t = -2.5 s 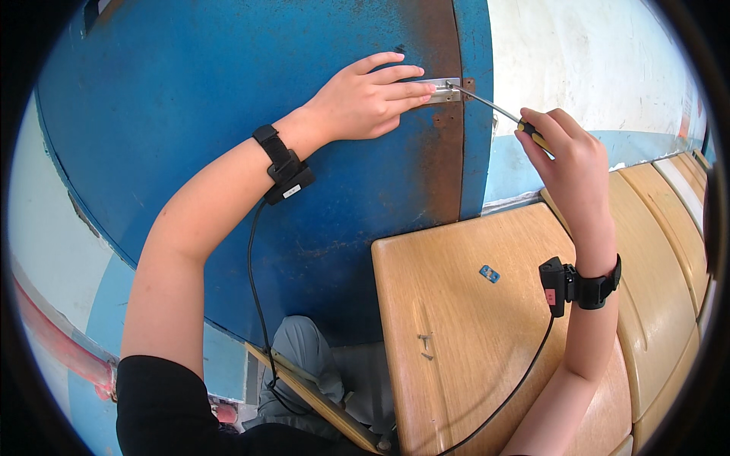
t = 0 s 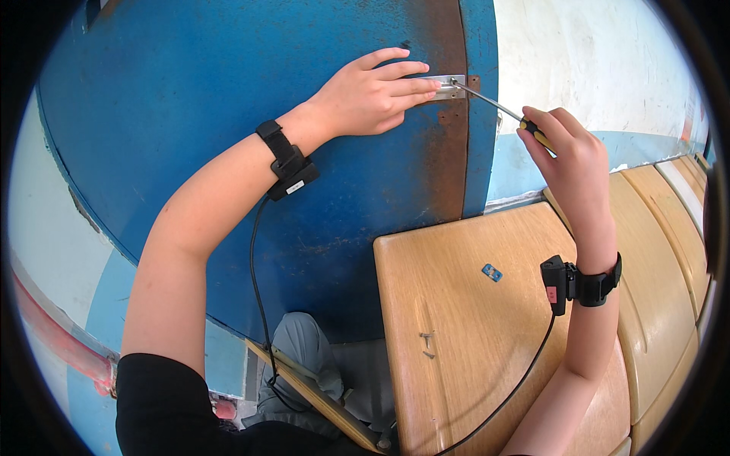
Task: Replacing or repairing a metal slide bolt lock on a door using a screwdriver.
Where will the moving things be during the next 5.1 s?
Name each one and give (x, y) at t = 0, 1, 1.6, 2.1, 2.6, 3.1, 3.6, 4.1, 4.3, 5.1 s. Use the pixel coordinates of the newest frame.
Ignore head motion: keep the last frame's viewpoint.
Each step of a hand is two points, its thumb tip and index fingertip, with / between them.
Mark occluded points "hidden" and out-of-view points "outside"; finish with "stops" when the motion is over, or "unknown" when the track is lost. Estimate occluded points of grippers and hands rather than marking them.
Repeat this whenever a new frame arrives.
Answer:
yellow and black screwdriver: (522, 121) (505, 112) (527, 101) (534, 123) (537, 123) (538, 133) (547, 113) (542, 137) (545, 122) (548, 116)
silver slide bolt lock: hidden (444, 88) (455, 89) (457, 89) (458, 88) (457, 91) (461, 88) stops
small metal screw: (455, 82) (452, 82) (466, 83) (471, 85) (475, 84) (476, 85) (476, 81) stops
right hand: (524, 129)/(529, 115) (529, 125)/(516, 110) (528, 105)/(544, 106) (531, 123)/(548, 139) (531, 133)/(550, 146) (537, 117)/(545, 147) (548, 125)/(560, 117) (536, 132)/(544, 147) (540, 135)/(556, 126) (549, 121)/(569, 116)

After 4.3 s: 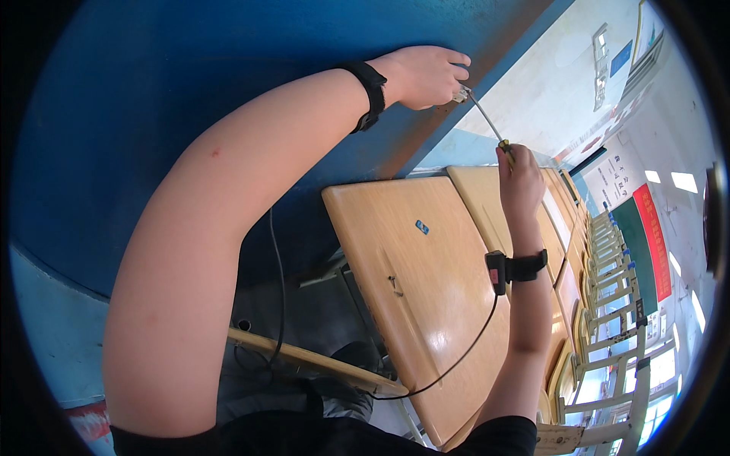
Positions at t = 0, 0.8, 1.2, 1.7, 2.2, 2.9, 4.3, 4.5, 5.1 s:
right hand: (497, 150)/(509, 150) (507, 145)/(520, 148) (503, 146)/(520, 150) (506, 142)/(503, 153) (503, 142)/(516, 151) (496, 151)/(511, 154) (503, 151)/(516, 158) (510, 145)/(519, 159) (507, 143)/(523, 162)

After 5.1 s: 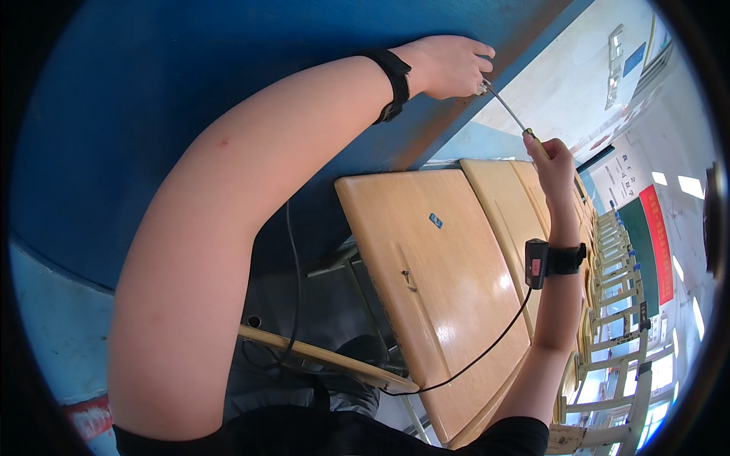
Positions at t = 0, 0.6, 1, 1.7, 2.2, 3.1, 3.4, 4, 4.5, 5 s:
yellow and black screwdriver: (526, 132) (521, 135) (530, 128) (524, 134) (515, 137) (517, 136) (522, 134) (519, 134) (539, 201) (486, 249)
right hand: (523, 137)/(538, 157) (524, 136)/(525, 146) (532, 136)/(542, 135) (522, 141)/(525, 145) (527, 135)/(515, 155) (530, 136)/(520, 148) (520, 143)/(527, 148) (518, 140)/(529, 159) (536, 213)/(528, 226) (490, 252)/(477, 259)

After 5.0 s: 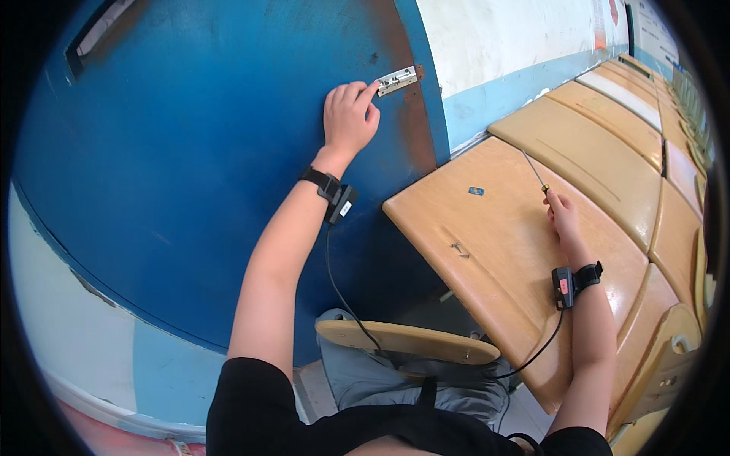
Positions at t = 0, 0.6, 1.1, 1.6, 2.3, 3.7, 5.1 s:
yellow and black screwdriver: (545, 188) (542, 190) (541, 190) (540, 189) (539, 190) (537, 177) (433, 79)
left hand: (370, 104)/(378, 86) (371, 106)/(377, 88) (367, 112)/(375, 88) (367, 112)/(376, 89) (378, 91)/(376, 85) (377, 90)/(372, 73) unknown
right hand: (549, 188)/(544, 203) (544, 189)/(540, 206) (544, 189)/(540, 205) (543, 189)/(538, 205) (543, 190)/(539, 206) (537, 175)/(533, 192) (443, 83)/(452, 76)

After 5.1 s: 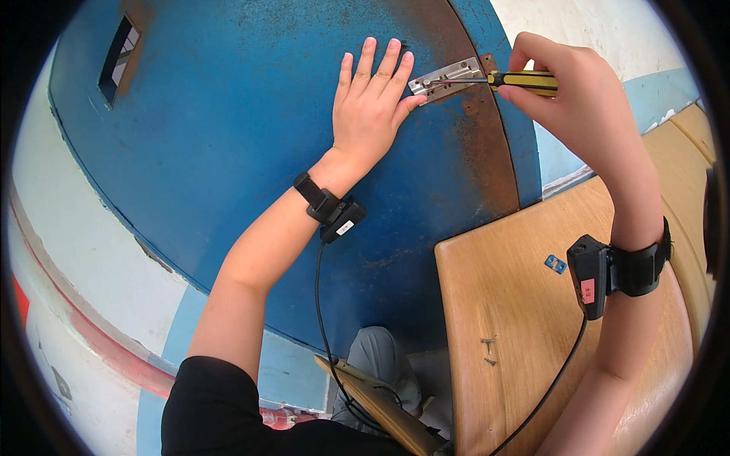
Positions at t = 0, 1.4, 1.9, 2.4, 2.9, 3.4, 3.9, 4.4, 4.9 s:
yellow and black screwdriver: (493, 79) (534, 62) (546, 66) (535, 56) (525, 54) (528, 55) (528, 64) (495, 69) (528, 72)
right hand: (512, 86)/(526, 73) (546, 74)/(572, 73) (562, 75)/(584, 75) (551, 58)/(565, 52) (539, 59)/(551, 47) (544, 59)/(554, 47) (540, 61)/(550, 52) (523, 70)/(511, 57) (533, 69)/(551, 90)

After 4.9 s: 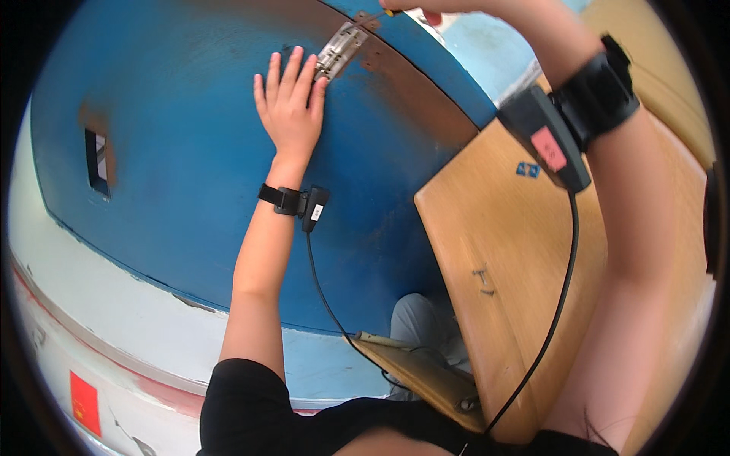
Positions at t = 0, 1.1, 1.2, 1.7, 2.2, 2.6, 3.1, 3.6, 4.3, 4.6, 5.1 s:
yellow and black screwdriver: (388, 11) hidden hidden (629, 214) (622, 217) (610, 231) (606, 250) (617, 234) (589, 162) (572, 162) (567, 158)

